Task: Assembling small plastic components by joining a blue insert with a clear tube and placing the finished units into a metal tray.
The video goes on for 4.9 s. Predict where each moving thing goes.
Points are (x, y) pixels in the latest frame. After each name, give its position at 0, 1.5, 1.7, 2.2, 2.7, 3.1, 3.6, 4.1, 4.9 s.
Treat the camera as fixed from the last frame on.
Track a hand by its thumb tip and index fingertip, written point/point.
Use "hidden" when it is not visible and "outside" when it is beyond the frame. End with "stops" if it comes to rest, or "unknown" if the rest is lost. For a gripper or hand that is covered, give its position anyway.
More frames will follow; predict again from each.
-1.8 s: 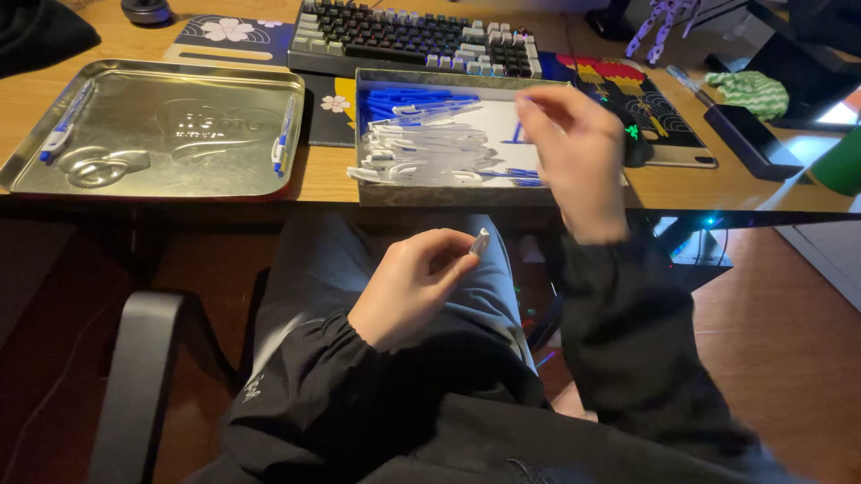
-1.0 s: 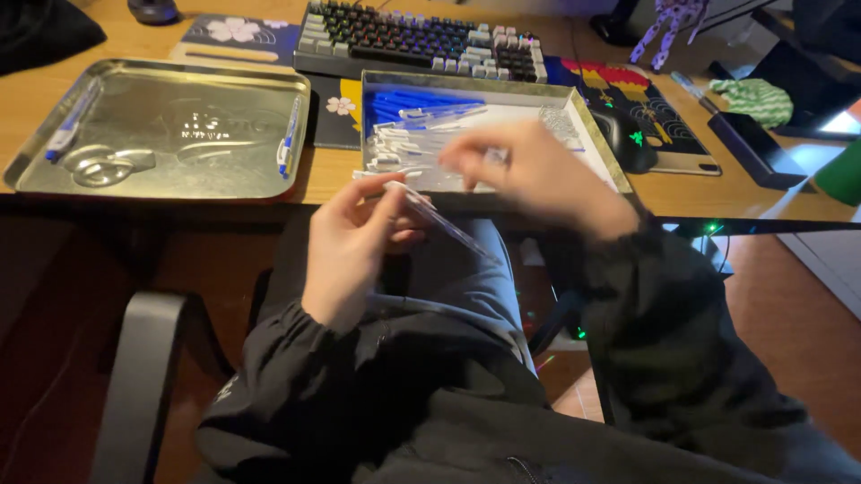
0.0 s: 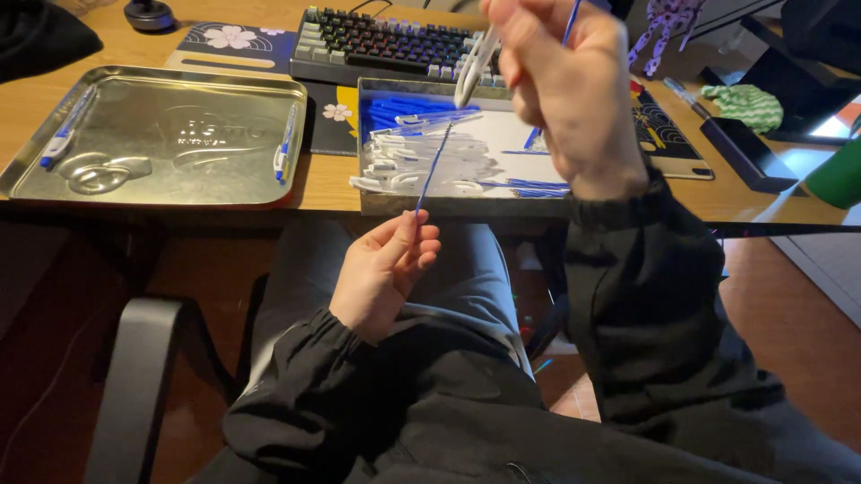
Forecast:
thin blue pen refill: (432, 171) (402, 159) (404, 161) (405, 164) (420, 166) (417, 170) (416, 175) (429, 174) (431, 164)
thin blue pen refill: (572, 20) (480, 152) (472, 143) (466, 138) (491, 104) (529, 69) hidden hidden hidden
left hand: (412, 217)/(428, 219) (388, 204)/(403, 210) (391, 206)/(405, 211) (393, 207)/(407, 213) (401, 214)/(412, 214) (394, 212)/(405, 222) (396, 217)/(407, 224) (402, 215)/(414, 224) (408, 211)/(418, 217)
right hand: (500, 7)/(485, 13) (461, 176)/(450, 162) (453, 165)/(446, 154) (446, 155)/(442, 132) (435, 123)/(428, 121) (468, 90)/(466, 92) (642, 90)/(643, 109) (599, 144)/(608, 112) (611, 134)/(623, 112)

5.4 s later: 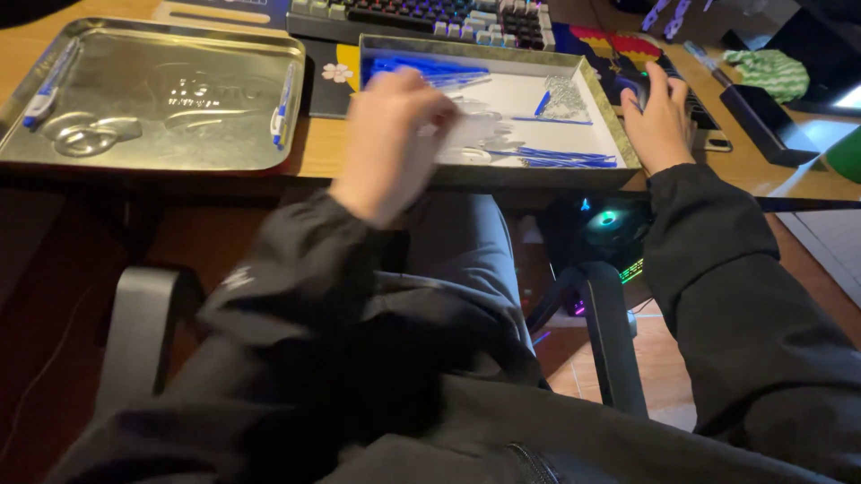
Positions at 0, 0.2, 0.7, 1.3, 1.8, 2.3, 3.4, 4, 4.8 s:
clear pen barrel with white clip: (284, 106) (284, 106) (284, 106) (268, 99) (257, 93) (228, 8) (419, 171) (452, 214) (449, 198)
blue plastic pen insert: hidden hidden hidden hidden hidden hidden (429, 147) (425, 147) (410, 145)
black computer mouse: (643, 97) (648, 96) (648, 92) (629, 86) (647, 99) (652, 99) (646, 99) (644, 101) (666, 108)
left hand: (456, 112)/(449, 123) (518, 139)/(518, 142) (462, 100)/(465, 84) (301, 117)/(307, 118) (273, 129)/(259, 107) (227, 57)/(214, 2) (438, 173)/(443, 170) (447, 183)/(448, 166) (441, 182)/(439, 172)
right hand: (629, 89)/(645, 67) (629, 90)/(647, 68) (629, 102)/(648, 68) (629, 108)/(641, 74) (627, 111)/(646, 80) (636, 107)/(653, 84) (630, 98)/(649, 76) (624, 103)/(656, 77) (564, 135)/(502, 172)

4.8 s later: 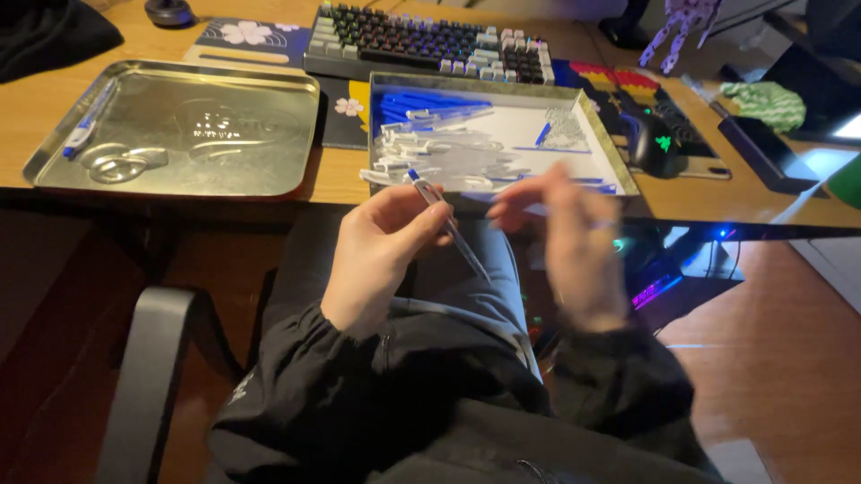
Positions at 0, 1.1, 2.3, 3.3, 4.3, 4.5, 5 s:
thin blue pen refill: hidden (591, 165) (684, 62) hidden hidden hidden (479, 140)
clear pen barrel with white clip: (451, 226) (447, 242) (480, 236) (447, 247) (532, 52) (593, 45) hidden
thin blue pen refill: hidden hidden hidden hidden (470, 160) (455, 158) (403, 142)
blue plastic pen insert: (414, 176) (459, 194) (614, 91) hidden hidden hidden hidden
left hand: (443, 210)/(441, 201) (472, 233)/(462, 214) (480, 253)/(485, 236) (444, 226)/(449, 192) (440, 220)/(456, 218) (431, 217)/(447, 216) (398, 201)/(408, 201)
right hand: (557, 167)/(500, 202) (557, 174)/(512, 198) (631, 64)/(625, 65) (495, 99)/(483, 114) outside/(625, 21) outside/(619, 24) (459, 166)/(462, 163)

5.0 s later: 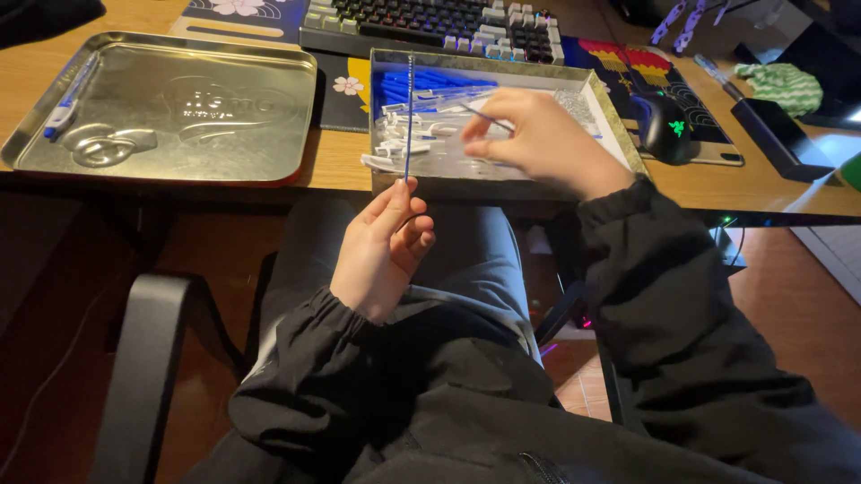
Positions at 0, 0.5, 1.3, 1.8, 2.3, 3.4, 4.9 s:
thin blue pen refill: (488, 120) (507, 64) (605, 46) (591, 90) (578, 132) (667, 105) hidden
thin blue pen refill: (409, 121) (441, 131) (439, 136) (470, 111) hidden hidden hidden
clear pen barrel with white clip: (71, 97) (71, 97) (71, 97) (71, 97) (71, 97) (82, 82) (83, 114)
black computer mouse: (665, 128) (665, 128) (665, 128) (665, 128) (665, 128) (660, 128) (677, 113)
left hand: (403, 184)/(413, 184) (414, 189)/(422, 190) (413, 190)/(418, 198) (422, 185)/(443, 179) (394, 178)/(419, 176) (72, 98)/(64, 84) (50, 131)/(34, 140)
right hand: (468, 148)/(470, 144) (470, 76)/(456, 78) (597, 74)/(590, 89) (477, 90)/(459, 103) (570, 169)/(569, 162) (667, 107)/(666, 100) (660, 108)/(715, 79)

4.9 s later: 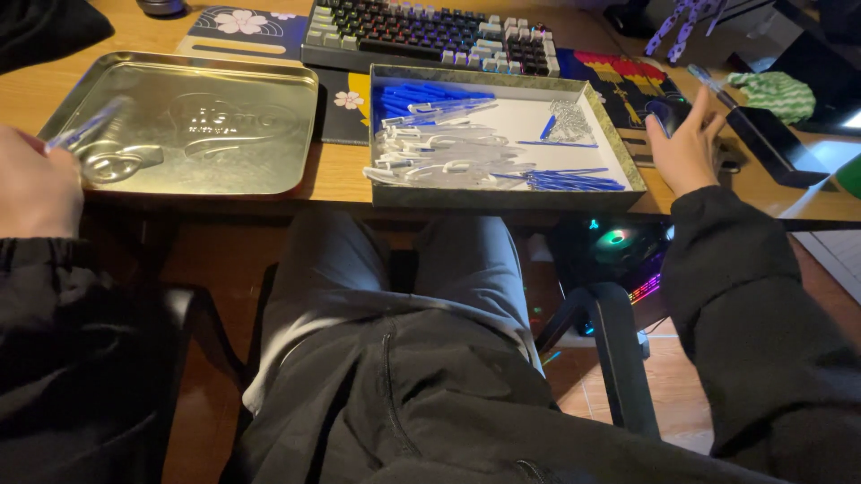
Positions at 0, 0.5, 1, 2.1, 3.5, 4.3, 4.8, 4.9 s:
thin blue pen refill: hidden (772, 165) (518, 216) (503, 190) hidden hidden hidden hidden
clear pen barrel with white clip: (87, 128) (279, 111) (443, 204) (453, 216) (470, 231) (484, 244) (483, 257) (487, 263)
black computer mouse: (669, 121) (685, 124) (685, 124) (685, 124) (685, 124) (660, 120) (636, 119) (634, 116)
left hand: (55, 144)/(39, 153) (231, 99)/(226, 96) (418, 180)/(415, 181) (450, 203)/(448, 186) (471, 246)/(475, 235) (480, 261)/(485, 248) (483, 271)/(487, 265) (486, 277)/(488, 278)
right hand: (653, 116)/(706, 88) (817, 144)/(766, 129) (473, 202)/(466, 189) (514, 179)/(486, 178) (468, 56)/(470, 58) (656, 110)/(659, 101) (621, 120)/(632, 93) (619, 120)/(632, 91)

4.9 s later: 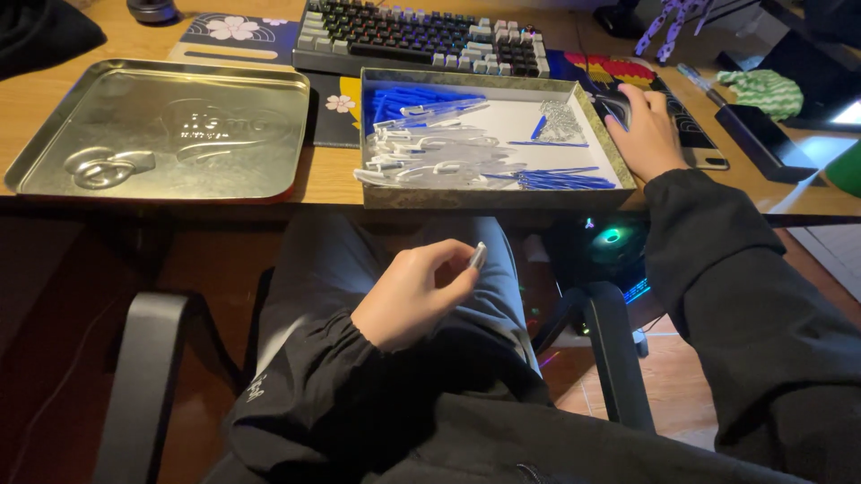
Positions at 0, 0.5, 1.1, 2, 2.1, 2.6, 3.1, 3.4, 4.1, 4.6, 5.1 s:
clear pen barrel with white clip: (476, 258) (481, 271) (448, 276) (455, 284) stops
black computer mouse: (622, 113) (619, 107) (623, 109) (642, 120) (640, 121) (640, 120) (636, 121) (642, 114) (643, 113) (639, 115) (630, 116)
left hand: (477, 273)/(480, 274) (478, 283)/(479, 282) (456, 259)/(464, 233) (463, 257)/(470, 237) (462, 258)/(470, 238) (463, 257)/(472, 239) (463, 259)/(471, 239) (466, 261)/(472, 249) stops
right hand: (608, 118)/(620, 89) (606, 111)/(614, 89) (612, 107)/(638, 72) (618, 134)/(647, 98) (618, 132)/(649, 96) (623, 125)/(636, 100) (607, 116)/(612, 120) (629, 111)/(648, 92) (633, 107)/(645, 93) (629, 120)/(645, 98) (621, 121)/(626, 99)

